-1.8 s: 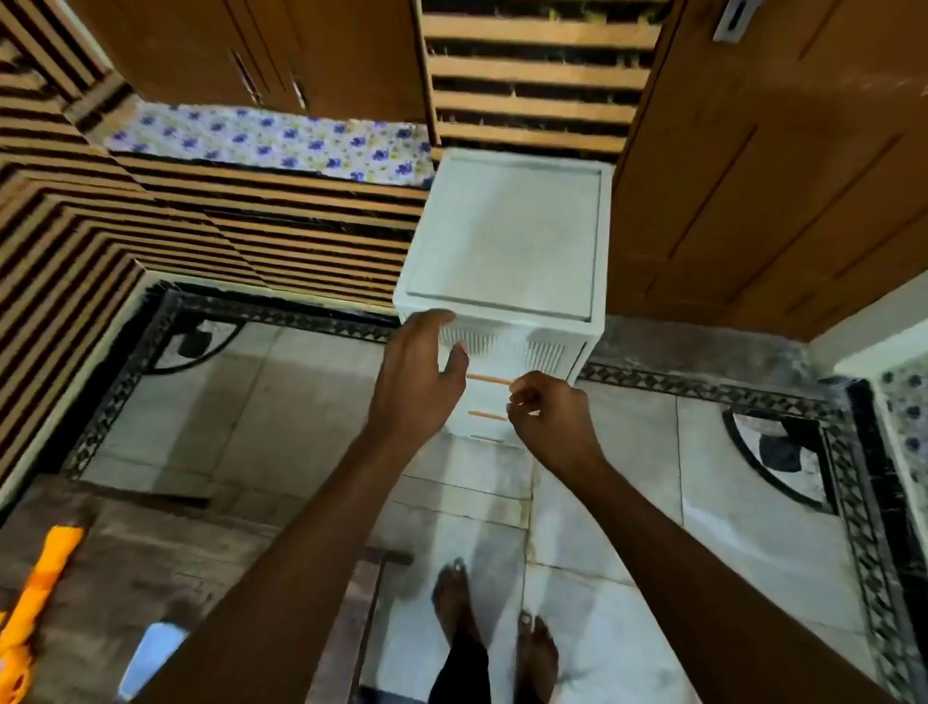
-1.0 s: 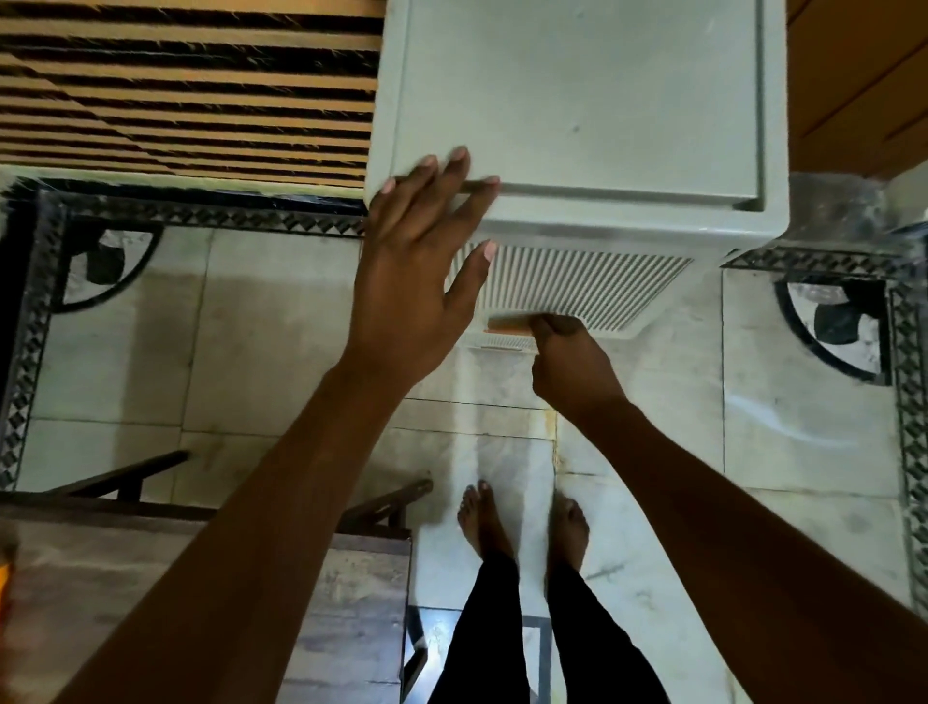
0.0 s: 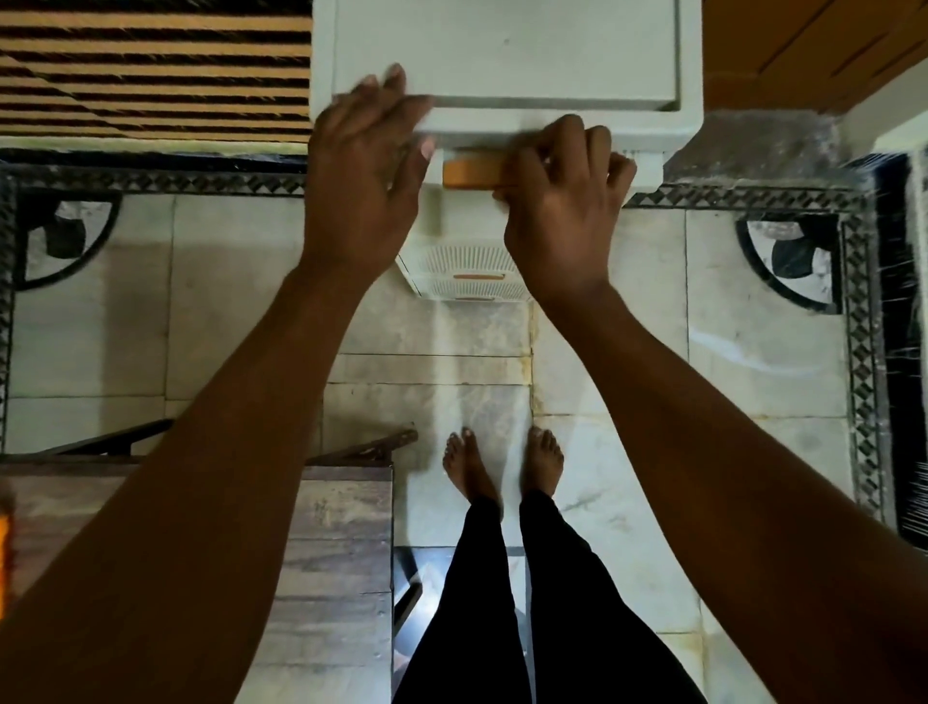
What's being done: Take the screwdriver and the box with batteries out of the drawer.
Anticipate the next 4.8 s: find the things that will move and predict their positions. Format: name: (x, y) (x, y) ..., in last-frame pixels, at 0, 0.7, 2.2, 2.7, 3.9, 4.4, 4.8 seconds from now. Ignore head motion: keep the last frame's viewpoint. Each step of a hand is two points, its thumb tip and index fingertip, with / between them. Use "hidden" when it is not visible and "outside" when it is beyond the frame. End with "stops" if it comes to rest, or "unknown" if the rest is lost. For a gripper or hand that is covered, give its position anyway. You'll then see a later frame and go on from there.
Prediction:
white ribbed drawer flap with orange handle: (490, 166) (501, 168) (501, 168) (501, 168) (505, 268) (494, 201) (497, 189)
yellow screwdriver: hidden hidden (447, 100) (427, 19) (420, 29) stops
cream plastic box with batteries: hidden (538, 206) (602, 155) (583, 7) stops
left hand: (426, 132)/(418, 94) (468, 224)/(450, 194) (467, 117)/(444, 82) (430, 31)/(419, 23) (413, 143)/(357, 80) (431, 233)/(382, 211) (444, 211)/(397, 216)
right hand: (532, 193)/(533, 170) (532, 210)/(541, 234) (644, 204)/(648, 232) (596, 35)/(582, 74) (510, 412)/(508, 389) (494, 284)/(499, 252) (541, 228)/(567, 248)

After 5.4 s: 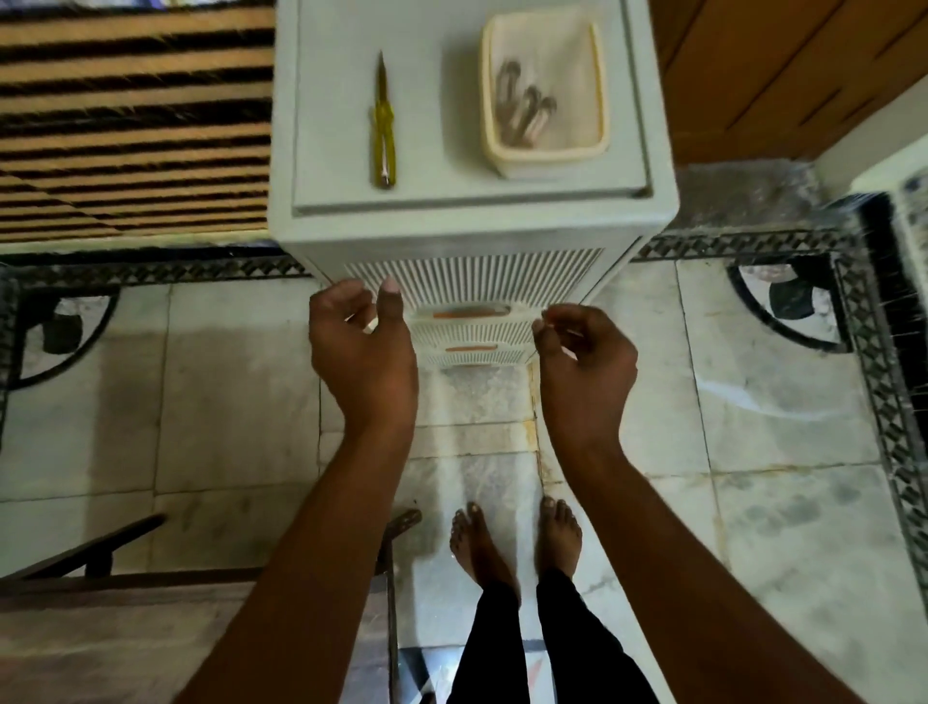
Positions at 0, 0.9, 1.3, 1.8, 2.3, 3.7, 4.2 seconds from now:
yellow screwdriver: (383, 123) (392, 156) (378, 326) outside outside outside outside
cream plastic box with batteries: (544, 90) (529, 127) (550, 297) outside hidden outside outside
left hand: (390, 282)/(365, 285) (379, 159)/(381, 165) (387, 371)/(381, 370) unknown
right hand: (545, 324)/(548, 314) (557, 140)/(587, 171) (647, 360)/(657, 329) unknown

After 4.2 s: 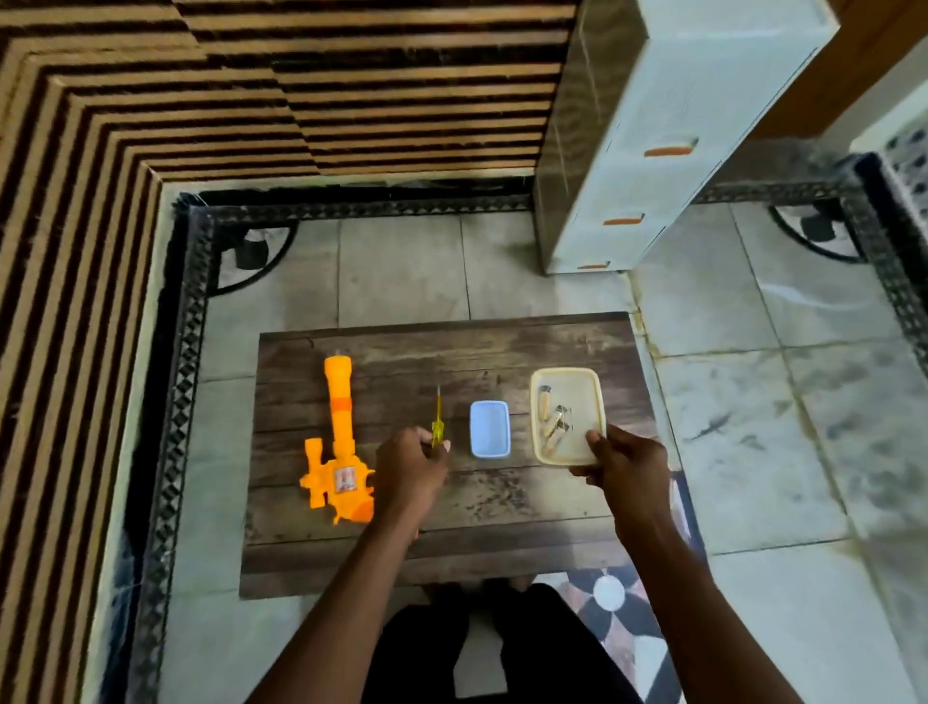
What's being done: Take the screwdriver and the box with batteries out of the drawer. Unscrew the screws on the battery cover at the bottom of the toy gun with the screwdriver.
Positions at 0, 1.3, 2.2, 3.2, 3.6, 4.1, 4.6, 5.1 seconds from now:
yellow screwdriver: (438, 428) (480, 570) (431, 482) (435, 478) (418, 487) (409, 500) (411, 496) (403, 513)
cream plastic box with batteries: (567, 417) (553, 433) stops
orange toy gun: (345, 472) (345, 472) (345, 459) (351, 444) (352, 439) stops
left hand: (449, 442)/(439, 459) (480, 575)/(478, 577) (373, 500)/(334, 500) (387, 482)/(382, 482) (391, 478)/(386, 476) (393, 480)/(387, 478) (389, 480)/(384, 469) (391, 482)/(385, 470)
right hand: (591, 433)/(590, 427) (524, 565)/(512, 544) (419, 487)/(417, 484) (426, 484)/(423, 483) (406, 497)/(409, 489) (404, 504)/(405, 483) (418, 493)/(408, 477) (403, 506)/(394, 503)

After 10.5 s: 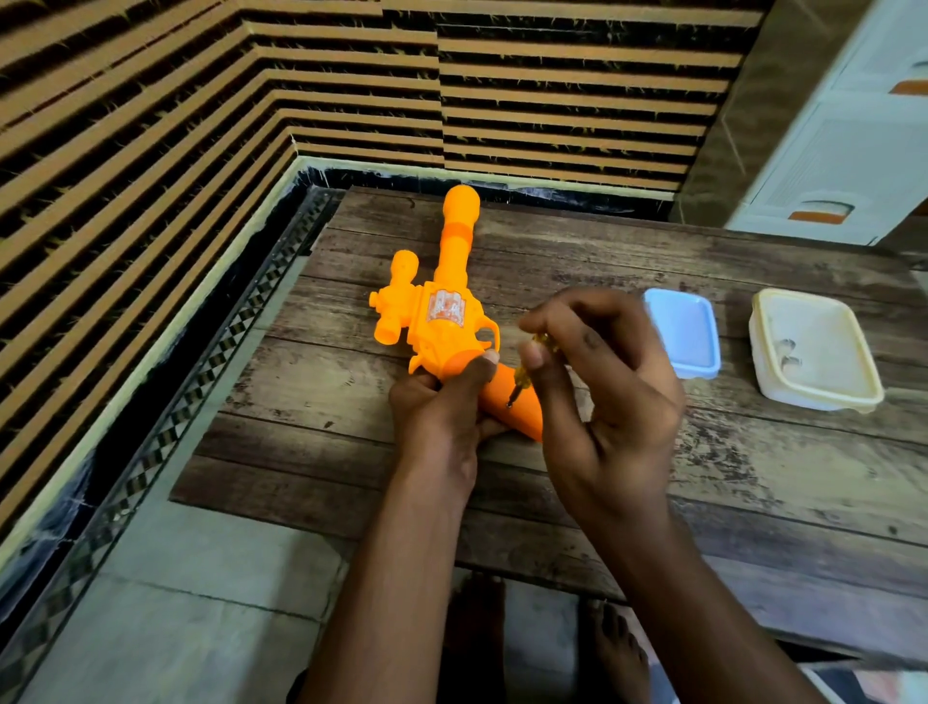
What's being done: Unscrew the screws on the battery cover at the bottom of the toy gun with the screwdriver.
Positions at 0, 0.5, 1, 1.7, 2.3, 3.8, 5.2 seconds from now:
right hand: (542, 344)/(533, 322) (543, 339)/(538, 296) (543, 344)/(527, 315) (537, 339)/(531, 306) (554, 337)/(534, 308) (539, 332)/(540, 298) (543, 330)/(534, 296)

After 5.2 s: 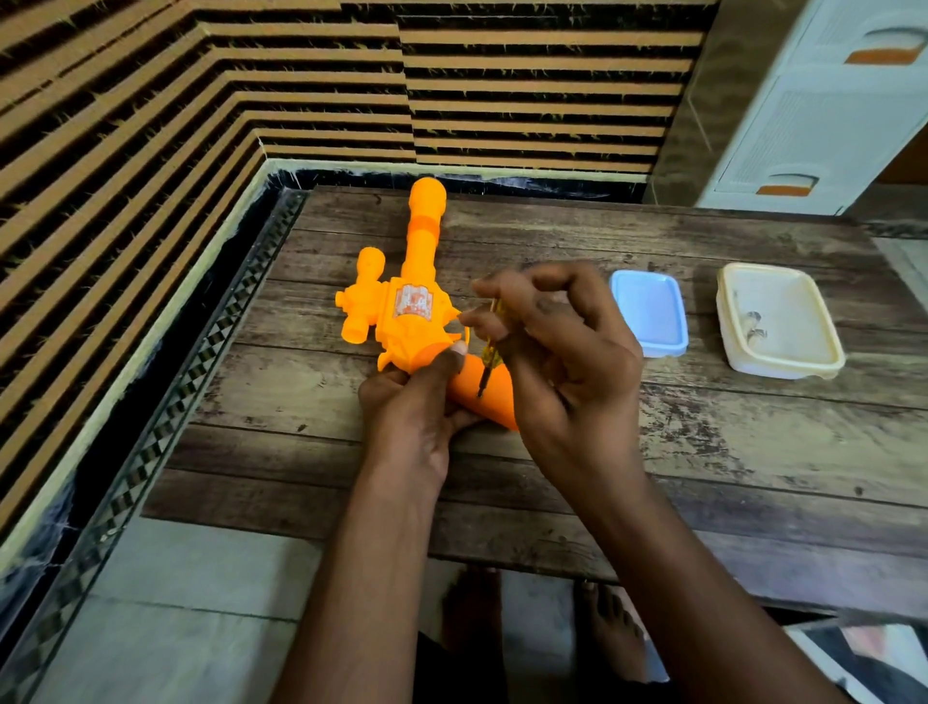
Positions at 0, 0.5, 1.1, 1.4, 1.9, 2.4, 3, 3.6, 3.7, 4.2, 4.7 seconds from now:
yellow screwdriver: (489, 353) (490, 350) (501, 334) stops
right hand: (502, 317)/(490, 284) (508, 324)/(490, 280) (494, 319)/(496, 286) (501, 320)/(495, 276) (490, 324)/(493, 285) (512, 322)/(497, 265) (500, 321)/(491, 273) (511, 324)/(498, 269) (500, 325)/(494, 278) (511, 316)/(500, 279) (494, 327)/(491, 280)

